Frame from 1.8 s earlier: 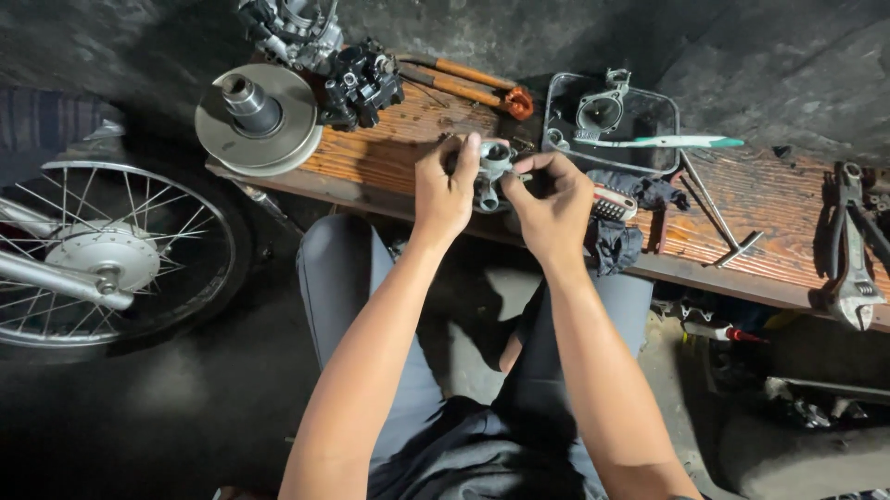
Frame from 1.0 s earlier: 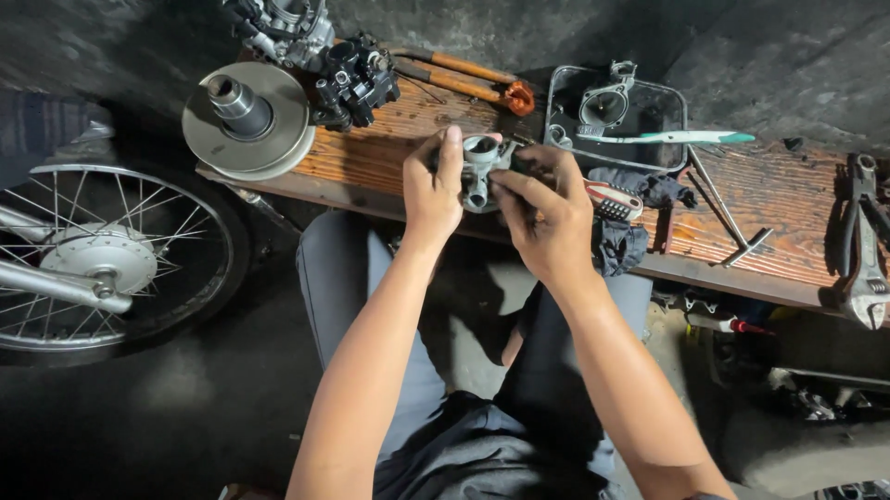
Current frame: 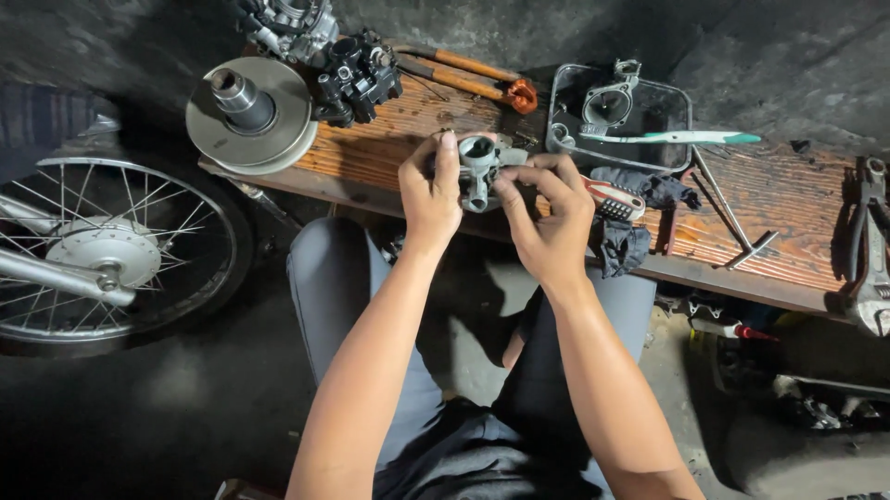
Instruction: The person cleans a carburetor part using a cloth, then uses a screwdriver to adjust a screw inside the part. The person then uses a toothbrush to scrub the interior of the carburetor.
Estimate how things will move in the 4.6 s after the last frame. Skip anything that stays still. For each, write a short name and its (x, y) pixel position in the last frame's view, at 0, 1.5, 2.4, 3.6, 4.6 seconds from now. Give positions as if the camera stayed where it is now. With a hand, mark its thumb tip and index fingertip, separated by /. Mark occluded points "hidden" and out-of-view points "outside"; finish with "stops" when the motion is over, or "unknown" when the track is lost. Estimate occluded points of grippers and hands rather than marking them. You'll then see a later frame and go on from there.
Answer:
silver carburetor body: (478, 171) (477, 172) (479, 172) (468, 164) (407, 174)
grey cloth: (520, 167) (505, 148) (523, 153) (507, 164) (332, 52)
left hand: (458, 122)/(476, 154) (516, 174)/(495, 156) (525, 182)/(495, 166) (431, 143)/(453, 124) (374, 157)/(399, 147)
right hand: (503, 176)/(505, 173) (504, 169)/(498, 160) (504, 165)/(506, 150) (473, 180)/(487, 131) (402, 22)/(390, 14)

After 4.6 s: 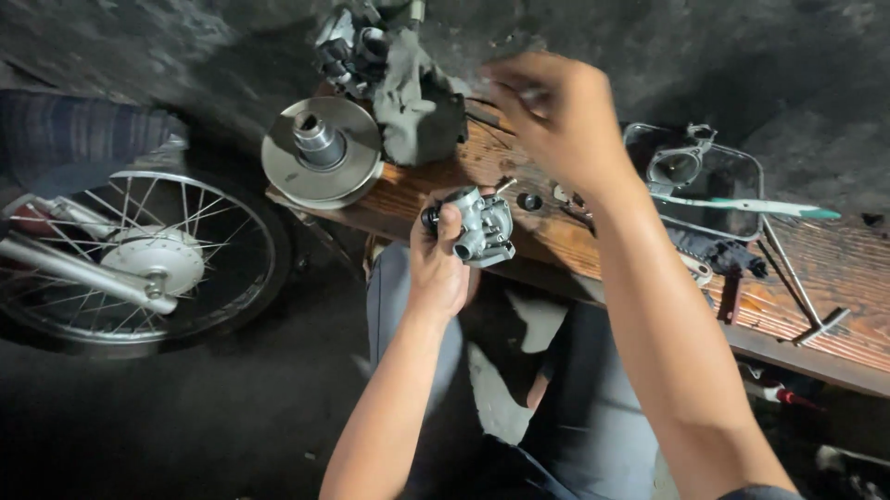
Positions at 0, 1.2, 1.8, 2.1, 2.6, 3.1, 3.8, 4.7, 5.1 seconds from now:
silver carburetor body: (477, 226) (556, 218) stops
grey cloth: (414, 104) (427, 131) stops
stars-and-stripes screwdriver: (694, 269) (731, 256) (700, 259) (695, 257) (700, 259) (688, 255) (683, 248) stops
left hand: (448, 210)/(469, 198) (568, 206)/(545, 187) (564, 207)/(540, 189) (565, 206)/(540, 189) (566, 207)/(542, 189) (571, 211)/(545, 193) (562, 201)/(538, 186) stops
right hand: (495, 87)/(483, 78) (716, 261)/(725, 246) (685, 255)/(681, 246) (687, 253)/(679, 244) (692, 252)/(685, 243) (691, 254)/(721, 232) (753, 254)/(716, 225) (738, 253)/(712, 229) (757, 255)/(716, 226)

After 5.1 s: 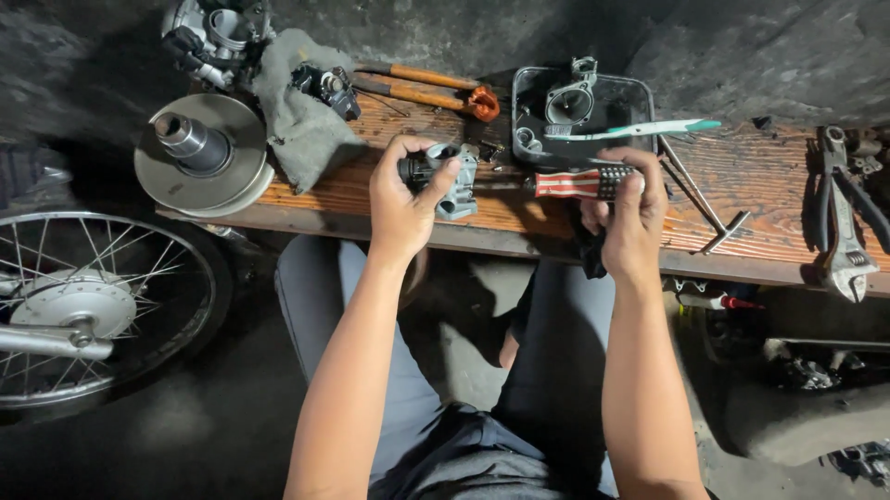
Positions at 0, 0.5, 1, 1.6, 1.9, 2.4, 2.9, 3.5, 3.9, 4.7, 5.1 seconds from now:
right hand: (642, 177)/(607, 156) (632, 176)/(607, 161) (614, 184)/(611, 157) (603, 197)/(613, 156) (603, 196)/(614, 150) (591, 206)/(609, 161) (602, 193)/(614, 151) (652, 180)/(619, 146) (640, 177)/(622, 152) (627, 175)/(612, 150) (618, 184)/(618, 151)

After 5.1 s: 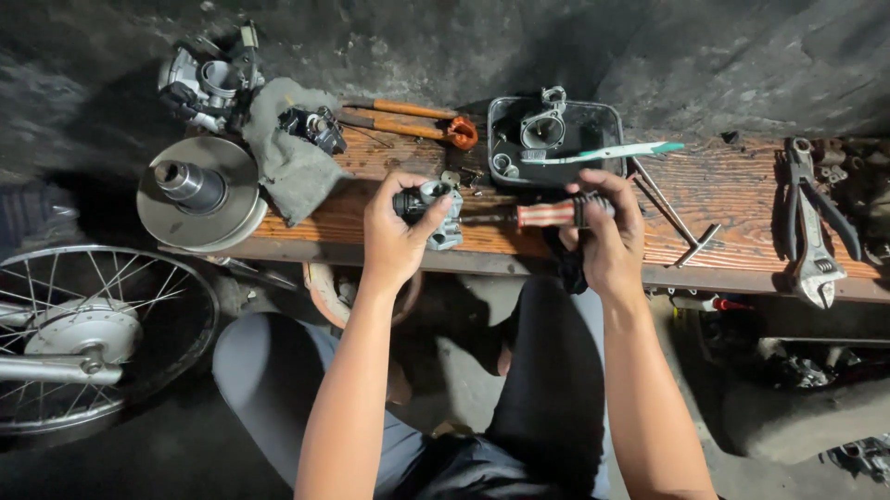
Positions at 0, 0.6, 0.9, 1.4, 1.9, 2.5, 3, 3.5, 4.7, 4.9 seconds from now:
stars-and-stripes screwdriver: (547, 214) (550, 216) (550, 211) (551, 214) (550, 214) (548, 209) (548, 204) (549, 202) (567, 204) (562, 202)
left hand: (450, 198)/(425, 185) (454, 198)/(430, 186) (452, 196)/(428, 185) (449, 196)/(429, 185) (455, 197)/(431, 184) (444, 188)/(421, 178) (442, 187)/(421, 178) (444, 186)/(423, 178) (443, 180)/(421, 175) (442, 178)/(421, 174)
right hand: (591, 206)/(590, 175) (605, 203)/(587, 182) (613, 199)/(588, 175) (581, 225)/(592, 176) (610, 202)/(591, 172) (608, 192)/(591, 169) (595, 174)/(598, 145) (563, 198)/(577, 164) (576, 213)/(591, 191) (568, 213)/(586, 193)

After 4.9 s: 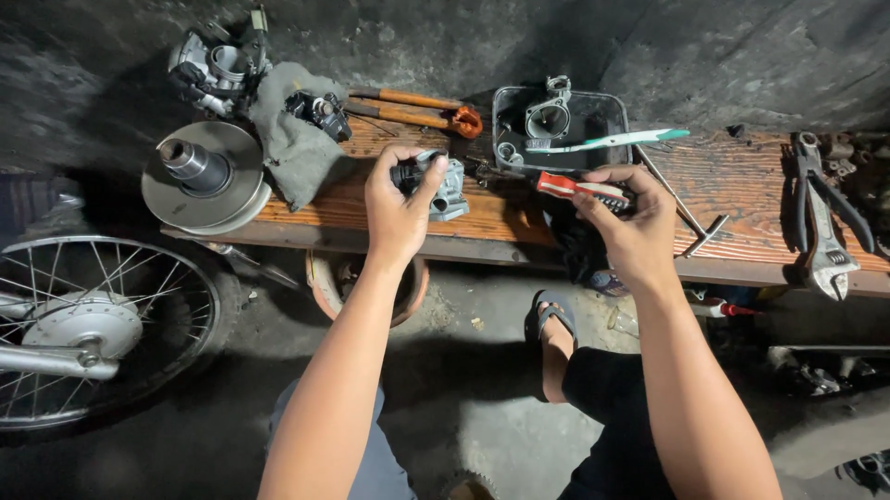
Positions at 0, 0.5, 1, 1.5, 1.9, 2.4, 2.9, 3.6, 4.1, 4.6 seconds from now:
silver carburetor body: (439, 186) (439, 187) (458, 196) (457, 189) (457, 189) (460, 191) (453, 184) (464, 191) (446, 179) (452, 182)
stars-and-stripes screwdriver: (565, 186) (560, 187) (557, 184) (554, 188) (554, 186) (549, 186) (559, 187) (555, 184) (563, 191) (539, 207)
left hand: (444, 161)/(423, 158) (443, 164)/(424, 161) (473, 152)/(471, 173) (455, 136)/(462, 167) (455, 135)/(464, 164) (462, 134)/(470, 167) (438, 139)/(453, 164) (455, 136)/(472, 165) (424, 138)/(443, 154) (434, 141)/(439, 156)
right hand: (571, 197)/(589, 177) (567, 195)/(582, 178) (568, 193)/(582, 177) (570, 193)/(580, 180) (570, 192)/(580, 180) (564, 190)/(574, 179) (574, 189)/(584, 179) (572, 187)/(581, 179) (579, 189)/(591, 183) (548, 221)/(552, 202)

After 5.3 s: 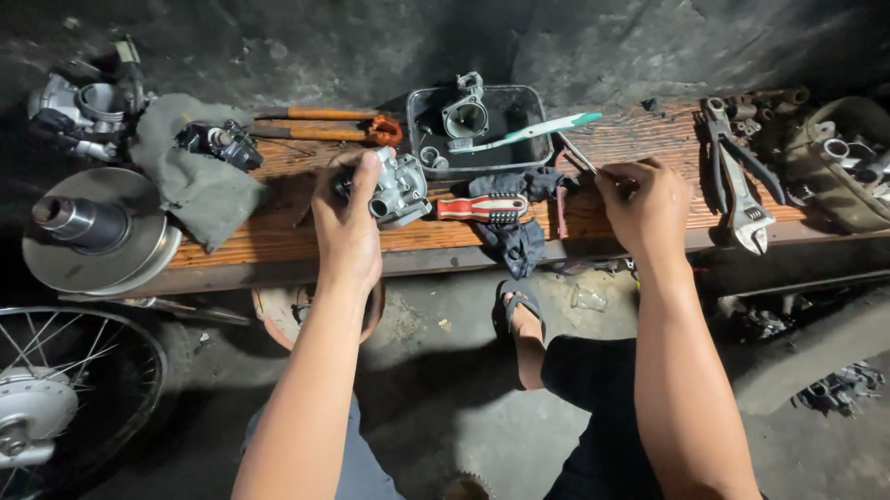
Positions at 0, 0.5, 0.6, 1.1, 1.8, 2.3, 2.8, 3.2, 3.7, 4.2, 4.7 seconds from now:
silver carburetor body: (395, 187) (380, 196) (376, 197) (332, 210) (322, 213) (328, 220) (327, 223) (330, 225) (346, 229) stops
metal T-handle wrench: (591, 167) (648, 133) (649, 118) (439, 247) (421, 245) (426, 252) (426, 253) (428, 258) (435, 274) stops
left hand: (368, 158)/(369, 162) (350, 170)/(348, 169) (351, 175)/(348, 169) (326, 191)/(309, 182) (337, 200)/(309, 183) (350, 212)/(317, 194) (345, 215)/(315, 196) (361, 224)/(325, 199) (379, 231)/(346, 206) (362, 224)/(335, 196) (369, 227)/(339, 197)
right hand: (604, 180)/(605, 174) (657, 160)/(657, 160) (651, 163)/(650, 164) (485, 266)/(475, 258) (467, 263)/(454, 253) (471, 270)/(462, 258) (468, 271)/(462, 261) (468, 275)/(463, 264) (463, 295)/(463, 285) (459, 303)/(458, 301) (457, 304)/(454, 301)

